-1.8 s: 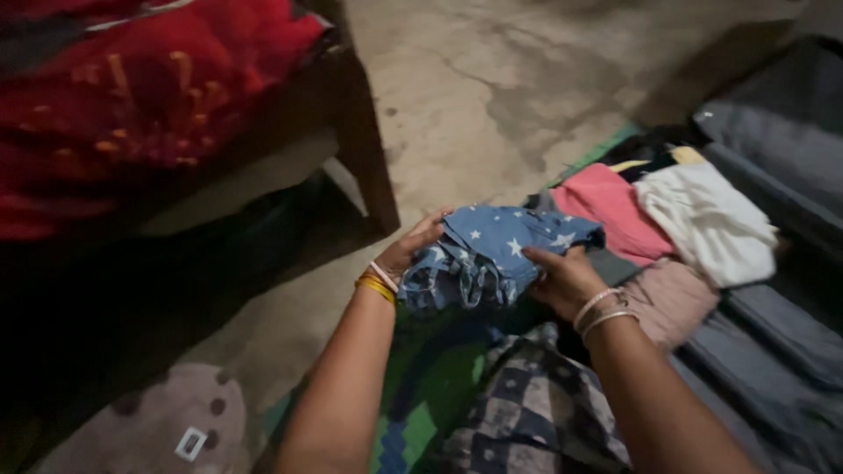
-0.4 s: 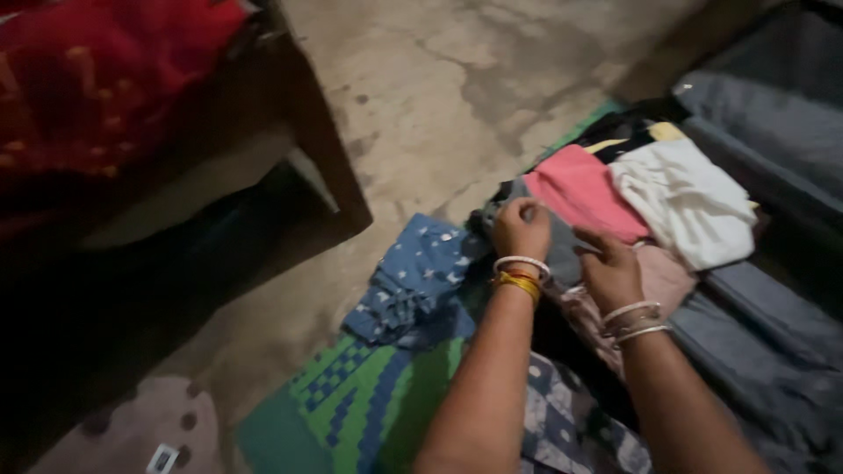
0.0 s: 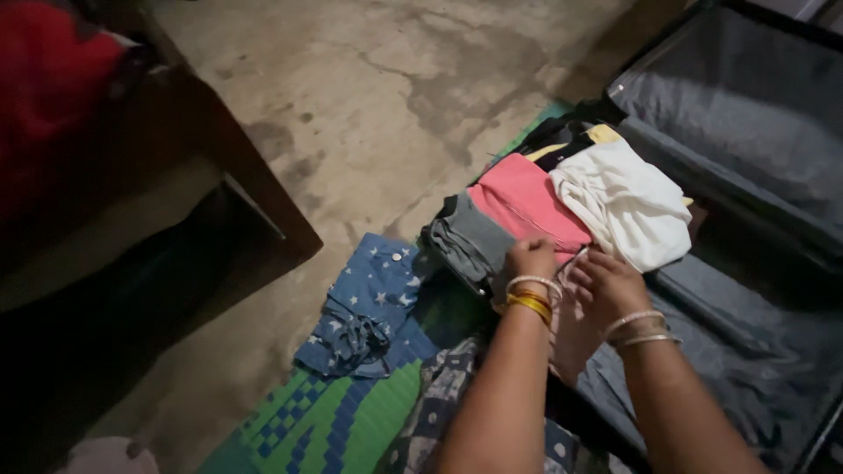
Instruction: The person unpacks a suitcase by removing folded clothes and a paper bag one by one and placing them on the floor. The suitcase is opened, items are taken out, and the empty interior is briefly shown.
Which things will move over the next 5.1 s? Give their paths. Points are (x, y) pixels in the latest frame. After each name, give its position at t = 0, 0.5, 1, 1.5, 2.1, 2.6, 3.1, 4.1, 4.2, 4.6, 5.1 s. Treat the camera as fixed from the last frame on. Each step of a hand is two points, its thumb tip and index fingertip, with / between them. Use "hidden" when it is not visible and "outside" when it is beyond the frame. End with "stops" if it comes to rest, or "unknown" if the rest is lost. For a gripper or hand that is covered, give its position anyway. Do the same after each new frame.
pink and grey shirt: (507, 221) (504, 216) (488, 199) (526, 204) (418, 271) (377, 291) (366, 293) (351, 309) stops
plain white garment: (623, 204) (623, 204) (623, 204) (623, 204) (623, 204) (623, 204) (623, 204) (624, 187) (621, 193) (622, 179) (560, 218)
left hand: (549, 233)/(545, 238) (550, 217)/(542, 227) (536, 193)/(493, 202) (498, 184)/(503, 177) (362, 246)/(379, 240) (350, 257)/(321, 238) (398, 305)/(389, 271) (585, 223)/(577, 224) (582, 218)/(573, 221) (579, 195)/(560, 205) (533, 205)/(520, 195)
right hand: (582, 261)/(581, 249) (581, 216)/(583, 220) (521, 252)/(519, 239) (555, 207)/(558, 178) (466, 268)/(466, 224) (407, 307)/(410, 250) (425, 335)/(405, 314) (585, 234)/(628, 186) (578, 230)/(620, 178) (622, 201)/(622, 184) (593, 248)/(602, 235)

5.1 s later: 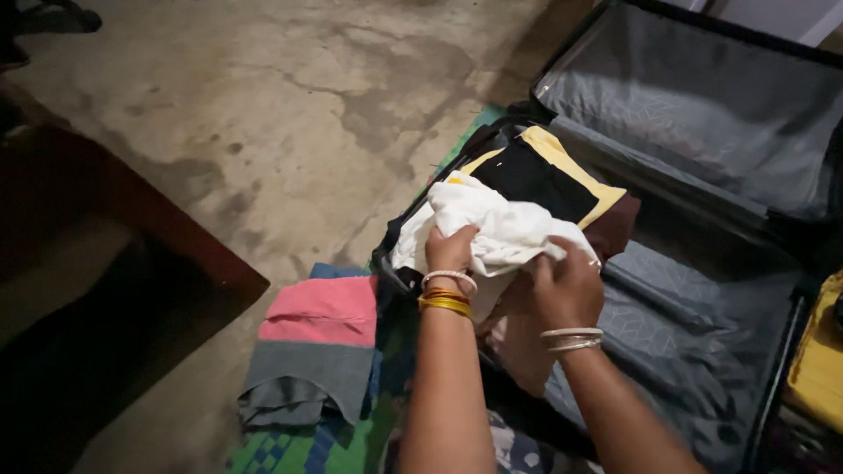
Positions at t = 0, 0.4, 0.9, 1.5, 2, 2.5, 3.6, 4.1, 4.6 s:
plain white garment: (503, 230) (445, 229) (345, 163) (352, 209) stops
white daisy-print T-shirt: (419, 234) (419, 234) (419, 234) (419, 234) (467, 231) (456, 225) (587, 241) (524, 256) (421, 209)
left hand: (475, 221)/(463, 212) (418, 218)/(396, 197) (320, 197)/(287, 181) (464, 225)/(459, 216) (507, 253)/(500, 244) (523, 249)/(503, 237) (513, 231)/(510, 221) (494, 255)/(479, 202) (387, 217)/(363, 185)
right hand: (538, 257)/(545, 243) (477, 215)/(510, 187) (379, 194)/(375, 147) (486, 262)/(486, 248) (540, 241)/(546, 229) (520, 230)/(531, 232) (634, 218)/(598, 198) (567, 250)/(569, 226) (478, 206)/(483, 169)

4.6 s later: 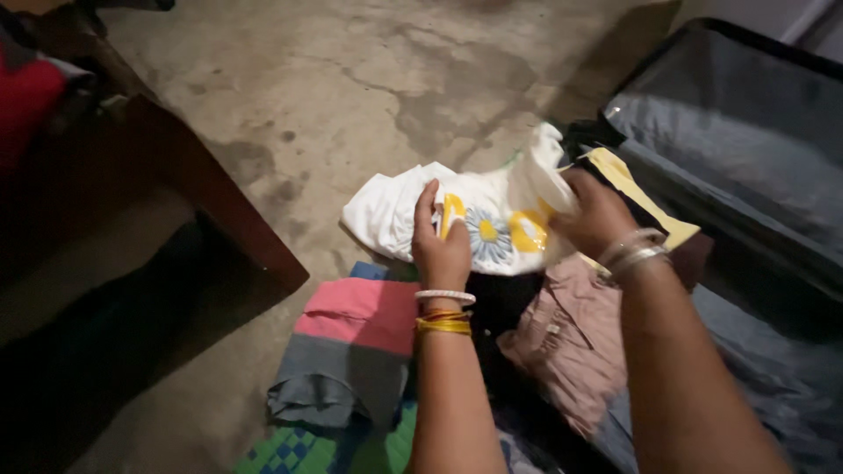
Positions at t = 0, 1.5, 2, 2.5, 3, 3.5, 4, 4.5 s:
white daisy-print T-shirt: (501, 217) (403, 205) stops
dusty pink garment: (573, 340) (596, 324) (588, 265) (593, 262) (616, 249) (586, 261) (543, 232) (426, 154)
left hand: (454, 220)/(434, 183) (608, 293)/(584, 291) (548, 240)/(551, 230) (553, 229)/(543, 216) (535, 201)/(557, 216) (558, 280)/(558, 223) (446, 211)/(493, 207) (414, 196)/(381, 187)
right hand: (552, 220)/(561, 181) (647, 292)/(613, 310) (645, 279)/(597, 284) (612, 291)/(616, 270) (648, 286)/(616, 260) (676, 251)/(610, 235) (580, 249)/(579, 247) (467, 161)/(482, 135)

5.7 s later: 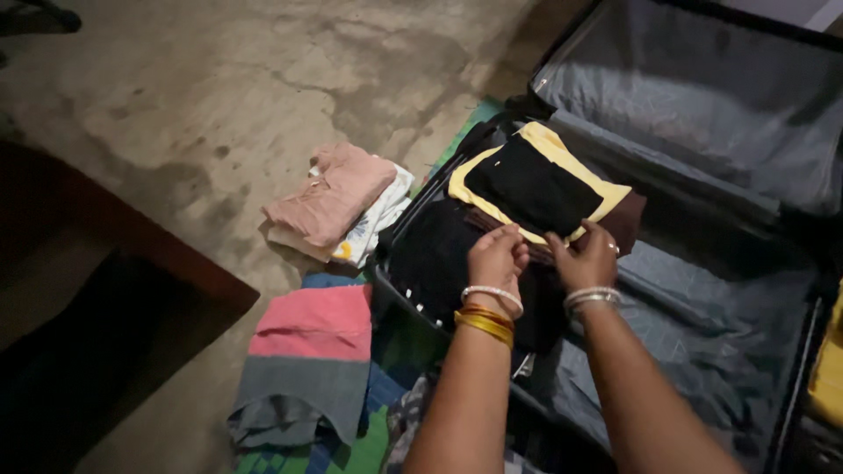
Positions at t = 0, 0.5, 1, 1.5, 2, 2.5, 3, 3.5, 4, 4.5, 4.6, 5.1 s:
small black garment: (533, 187) (528, 180) (521, 232) (428, 211) (331, 180) (351, 199) stops
yellow garment: (566, 163) (566, 163) (566, 163) (566, 163) (566, 163) (535, 175) (539, 178) (535, 206) (444, 270) (332, 174) (328, 158) (329, 208)
left hand: (513, 228)/(515, 227) (522, 232)/(523, 227) (466, 210)/(475, 198) (413, 218)/(380, 207) (359, 214)/(323, 210) (557, 209)/(554, 195) (527, 214)/(522, 202) (441, 210)/(495, 186) (398, 263)/(389, 238) (289, 198)/(261, 168) (291, 185)/(262, 165) (471, 225)/(468, 214)
right hand: (553, 239)/(587, 224) (550, 203)/(566, 208) (581, 205)/(558, 201) (476, 228)/(479, 214) (421, 194)/(425, 163) (569, 221)/(585, 222) (561, 215)/(565, 227) (599, 213)/(578, 180) (510, 256)/(497, 239) (398, 156)/(391, 115) (396, 132)/(399, 105) (485, 216)/(480, 202)

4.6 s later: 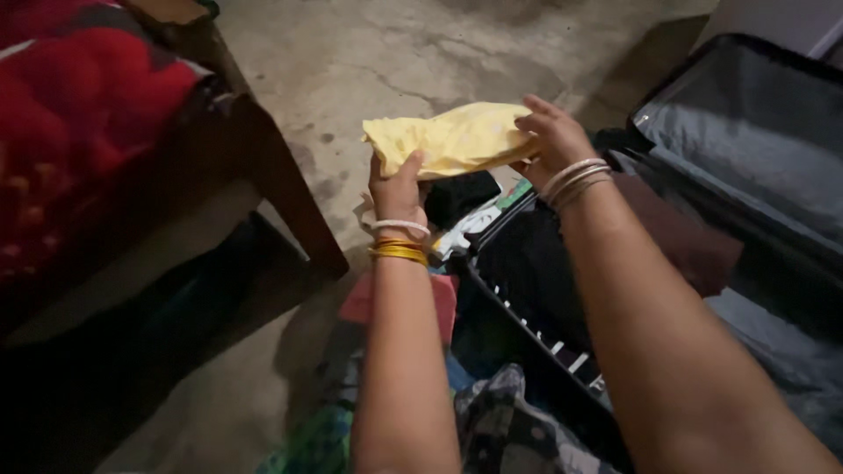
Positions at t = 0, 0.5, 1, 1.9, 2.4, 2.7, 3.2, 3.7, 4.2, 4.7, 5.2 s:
yellow garment: (450, 140) (452, 184) stops
brown garment: (678, 237) (678, 237) (651, 215) (612, 215) (691, 220) (668, 234) (682, 235) (690, 243) (580, 210) (404, 164) (382, 195)
large black garment: (533, 274) (533, 274) (533, 274) (533, 274) (533, 274) (533, 274) (533, 274) (533, 274) (533, 274) (533, 274) (571, 276)
left hand: (418, 158)/(394, 137) (566, 223)/(562, 212) (614, 227)/(612, 220) (584, 227)/(578, 226) (573, 205)/(573, 210) (587, 235)/(564, 232) (600, 217)/(608, 217) (607, 240)/(612, 239) (522, 196)/(520, 194) (401, 183)/(399, 192) (542, 205)/(536, 204)
right hand: (523, 124)/(525, 100) (582, 217)/(577, 204) (705, 238)/(752, 257) (635, 287)/(635, 232) (769, 204)/(714, 193) (738, 271)/(696, 256) (742, 253)/(734, 239) (840, 233)/(782, 216) (648, 203)/(629, 198) (494, 150)/(503, 133) (619, 279)/(629, 273)

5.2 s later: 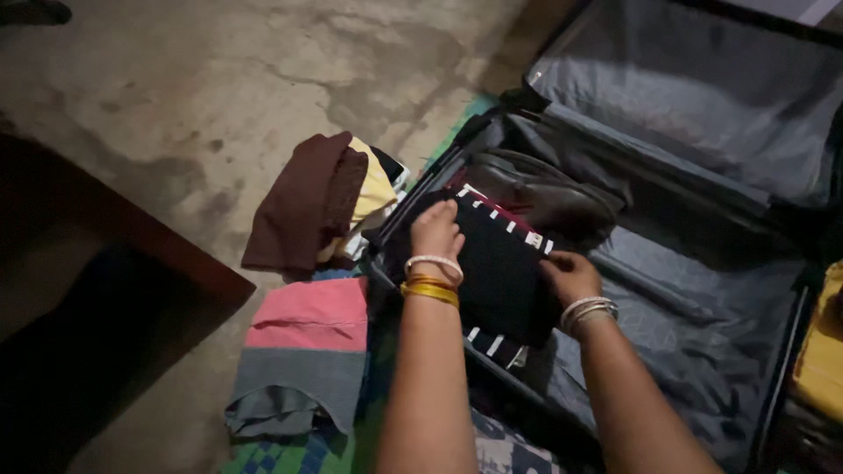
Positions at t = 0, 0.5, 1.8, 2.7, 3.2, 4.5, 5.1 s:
large black garment: (487, 270) (493, 278) (373, 155) (368, 200) stops
black and white striped garment: (490, 345) (490, 345) (490, 345) (476, 263) (462, 259) (330, 179) (330, 179)
left hand: (452, 203)/(448, 202) (483, 239)/(464, 207) (366, 184)/(316, 181) (522, 269)/(507, 256) (507, 245)/(494, 248) (354, 232)/(363, 230) (504, 236)/(491, 228)
right hand: (539, 260)/(548, 252) (529, 303)/(538, 263) (407, 133)/(427, 95) (523, 283)/(534, 276) (517, 282)/(564, 244) (434, 211)/(434, 193) (529, 287)/(540, 298)

